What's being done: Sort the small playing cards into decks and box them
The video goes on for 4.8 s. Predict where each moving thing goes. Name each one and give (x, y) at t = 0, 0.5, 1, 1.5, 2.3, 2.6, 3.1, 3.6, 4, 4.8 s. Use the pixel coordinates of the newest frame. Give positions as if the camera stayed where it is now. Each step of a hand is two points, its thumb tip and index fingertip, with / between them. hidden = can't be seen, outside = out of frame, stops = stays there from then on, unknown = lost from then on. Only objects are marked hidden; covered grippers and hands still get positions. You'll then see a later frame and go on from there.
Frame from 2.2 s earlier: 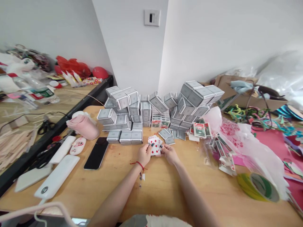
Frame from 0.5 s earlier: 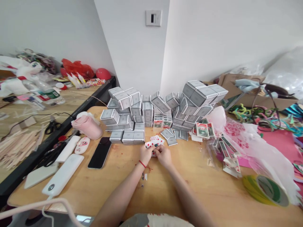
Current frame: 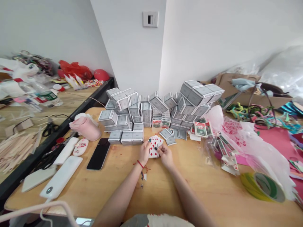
left hand: (151, 142)/(153, 146) (152, 146)/(154, 139) (152, 145)/(152, 141) (152, 146)/(152, 140) (152, 146)/(152, 141) (153, 147)/(152, 144) (152, 147)/(152, 144) (153, 148)/(154, 146) (153, 149)/(156, 148) (153, 147)/(156, 145)
right hand: (156, 148)/(160, 152) (160, 148)/(159, 143) (161, 147)/(160, 140) (161, 148)/(160, 140) (160, 148)/(160, 141) (161, 147)/(160, 145) (160, 149)/(158, 145) (160, 149)/(159, 148) stops

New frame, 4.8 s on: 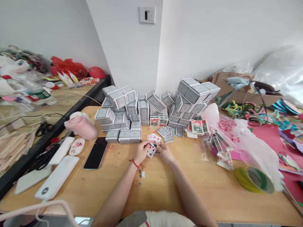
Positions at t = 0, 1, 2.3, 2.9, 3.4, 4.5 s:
red diamond playing cards with grey backs: (151, 151) (152, 152) (156, 145) stops
right hand: (156, 145)/(157, 146) (153, 149)/(152, 153) (160, 145)/(157, 145) (159, 146)/(159, 149) (160, 146)/(158, 146) (158, 146)/(160, 146)

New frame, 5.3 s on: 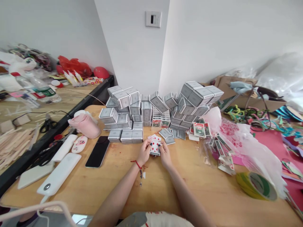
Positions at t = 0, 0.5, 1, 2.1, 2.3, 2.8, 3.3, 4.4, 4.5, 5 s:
right hand: (159, 146)/(158, 144) (158, 147)/(157, 146) (158, 148)/(156, 148) (159, 147)/(157, 142) (157, 147)/(156, 144) (155, 148)/(155, 149) (153, 149)/(151, 153) (155, 149)/(152, 147) (158, 147)/(156, 145) (156, 145)/(155, 148)

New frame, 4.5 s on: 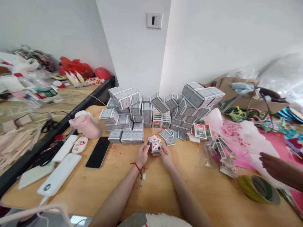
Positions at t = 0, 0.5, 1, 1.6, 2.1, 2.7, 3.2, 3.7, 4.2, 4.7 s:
left hand: (150, 145)/(153, 146) (152, 146)/(151, 151) (154, 147)/(152, 142) (153, 147)/(154, 143) (152, 146)/(152, 146) (153, 149)/(152, 151) (154, 152)/(153, 151) (152, 150)/(153, 150) (154, 153)/(149, 153) (159, 153)/(157, 154)
right hand: (158, 148)/(156, 146) (156, 146)/(155, 149) (157, 148)/(156, 148) (158, 148)/(157, 145) (160, 149)/(159, 143) (160, 149)/(157, 144) (157, 148)/(154, 145) (161, 145)/(160, 144) (160, 146)/(162, 146) (163, 147)/(159, 140)

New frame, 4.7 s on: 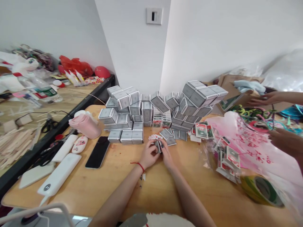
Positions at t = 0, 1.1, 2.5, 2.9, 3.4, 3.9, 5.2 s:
left hand: (159, 153)/(157, 155) (159, 154)/(159, 152) (159, 153)/(157, 141) (159, 153)/(157, 141) (158, 155)/(158, 142) (160, 155)/(158, 143) (155, 147)/(158, 143)
right hand: (163, 148)/(159, 140) (159, 149)/(156, 140) (162, 148)/(159, 138) (160, 149)/(158, 139) (159, 148)/(156, 141) (160, 149)/(156, 141) (153, 154)/(157, 143)

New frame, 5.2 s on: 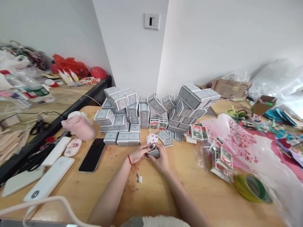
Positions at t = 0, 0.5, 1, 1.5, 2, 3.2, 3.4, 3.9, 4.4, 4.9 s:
left hand: (152, 149)/(154, 145) (148, 149)/(154, 148) (149, 154)/(154, 152) (150, 158)/(155, 147) (154, 158)/(153, 144) (151, 157)/(152, 145) (151, 158)/(153, 145) (151, 157)/(153, 145) (150, 157)/(152, 144) (150, 151)/(150, 145)
right hand: (150, 156)/(154, 144) (149, 157)/(153, 144) (149, 159)/(152, 147) (154, 152)/(157, 147) (154, 157)/(156, 145) (157, 151)/(156, 157) (156, 151)/(155, 158) (157, 152)/(152, 154) (154, 155)/(152, 157) (155, 151)/(153, 148)

